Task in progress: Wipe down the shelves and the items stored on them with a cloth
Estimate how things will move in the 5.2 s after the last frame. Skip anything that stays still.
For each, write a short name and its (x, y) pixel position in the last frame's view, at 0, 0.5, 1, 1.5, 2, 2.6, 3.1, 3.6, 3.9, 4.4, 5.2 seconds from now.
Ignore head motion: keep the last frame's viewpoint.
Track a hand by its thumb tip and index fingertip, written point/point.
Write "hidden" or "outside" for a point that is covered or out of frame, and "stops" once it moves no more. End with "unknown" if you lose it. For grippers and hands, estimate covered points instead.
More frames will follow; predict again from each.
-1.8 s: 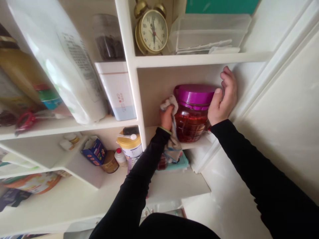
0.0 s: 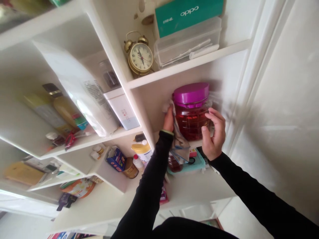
grey cloth with blue trim: (179, 138) (176, 126) (191, 129) (188, 128) (187, 125) (192, 125) (182, 132) (188, 129) (186, 126) stops
left hand: (171, 107)/(175, 106) (179, 125)/(172, 114) (186, 120)/(182, 117) (177, 110)/(176, 110) (176, 106)/(174, 110) (175, 107)/(173, 110) (169, 110)/(168, 113) (172, 113)/(171, 113) (173, 104)/(171, 104) (175, 100)/(175, 103) (172, 102)/(169, 108)
right hand: (204, 128)/(206, 115) (185, 131)/(184, 129) (192, 112)/(192, 114) (207, 110)/(203, 111) (207, 109)/(205, 107) (212, 108)/(208, 108) (201, 120)/(197, 121) (209, 116)/(208, 113) (202, 115)/(203, 112) (199, 119)/(201, 116) (208, 118)/(206, 115)

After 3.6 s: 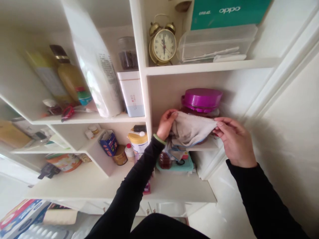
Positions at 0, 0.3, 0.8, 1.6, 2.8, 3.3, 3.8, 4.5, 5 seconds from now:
grey cloth with blue trim: (190, 131) (188, 127) (189, 125) (189, 125) (187, 124) (188, 125) (189, 125) (189, 123) (198, 124)
left hand: (178, 111)/(176, 111) (180, 103)/(179, 103) (183, 100)/(182, 102) (179, 101)/(176, 106) (177, 101)/(184, 103) (176, 97)/(185, 103) (173, 92)/(185, 101) (175, 91)/(187, 97) (185, 106)/(185, 104)
right hand: (215, 122)/(215, 120) (209, 120)/(210, 118) (204, 123)/(207, 121) (213, 125)/(211, 122) (205, 130)/(205, 127) (208, 131)/(209, 128) (216, 128)/(215, 124) (216, 122)/(215, 116) (230, 130)/(229, 125)

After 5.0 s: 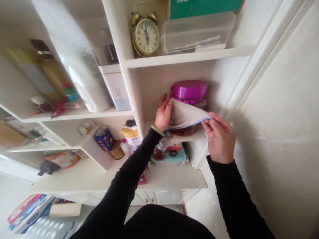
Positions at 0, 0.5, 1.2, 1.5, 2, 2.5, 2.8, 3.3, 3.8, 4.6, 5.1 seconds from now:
glass jar of red liquid with purple lid and tap: (189, 103) (189, 103) (182, 109) (180, 109) (179, 108) (169, 105) (169, 105) (169, 105) (180, 100) (179, 111) (178, 112)
grey cloth with blue trim: (183, 116) (181, 124) (173, 115) (171, 122) (170, 99) (166, 119) (178, 144) (173, 109) (189, 122) (195, 108) (191, 107)
left hand: (171, 99)/(173, 97) (171, 119)/(171, 119) (168, 93)/(172, 91) (171, 95)/(172, 90) (170, 102)/(172, 95) (163, 113)/(163, 110) (164, 116)/(166, 114) (161, 116)/(166, 109) (169, 107)/(168, 101) (191, 104)/(174, 84) (190, 104)/(177, 88)
right hand: (210, 119)/(211, 115) (194, 127)/(196, 115) (184, 95)/(188, 77) (181, 97)/(185, 80) (181, 97)/(184, 81) (165, 134)/(177, 109) (184, 130)/(185, 127) (169, 111)/(165, 103) (202, 117)/(206, 101) (180, 78)/(188, 84) (173, 81)/(173, 84)

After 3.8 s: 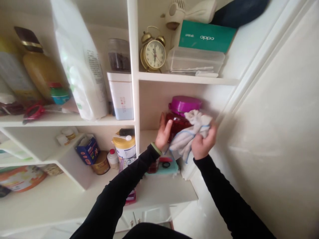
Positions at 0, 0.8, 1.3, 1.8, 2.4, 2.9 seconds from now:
glass jar of red liquid with purple lid and tap: (182, 114) (181, 124) (179, 125) (182, 119) (179, 121) (181, 119)
grey cloth with blue trim: (189, 135) (192, 121) (189, 121) (188, 122) (187, 123) (188, 119)
left hand: (170, 119)/(166, 113) (190, 118)/(174, 98) (188, 118)/(176, 102) (186, 117)/(175, 97) stops
right hand: (201, 131)/(206, 117) (181, 94)/(185, 100) (174, 96)/(172, 98) unknown

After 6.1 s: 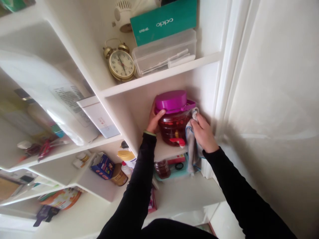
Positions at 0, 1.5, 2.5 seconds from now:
glass jar of red liquid with purple lid and tap: (174, 119) (173, 119) (171, 108)
grey cloth with blue trim: (193, 141) (197, 131) (187, 153)
left hand: (166, 109)/(162, 95) (173, 107)/(159, 96) (168, 118)/(169, 115)
right hand: (191, 118)/(188, 113) (210, 111)/(195, 110) (186, 113)/(187, 115)

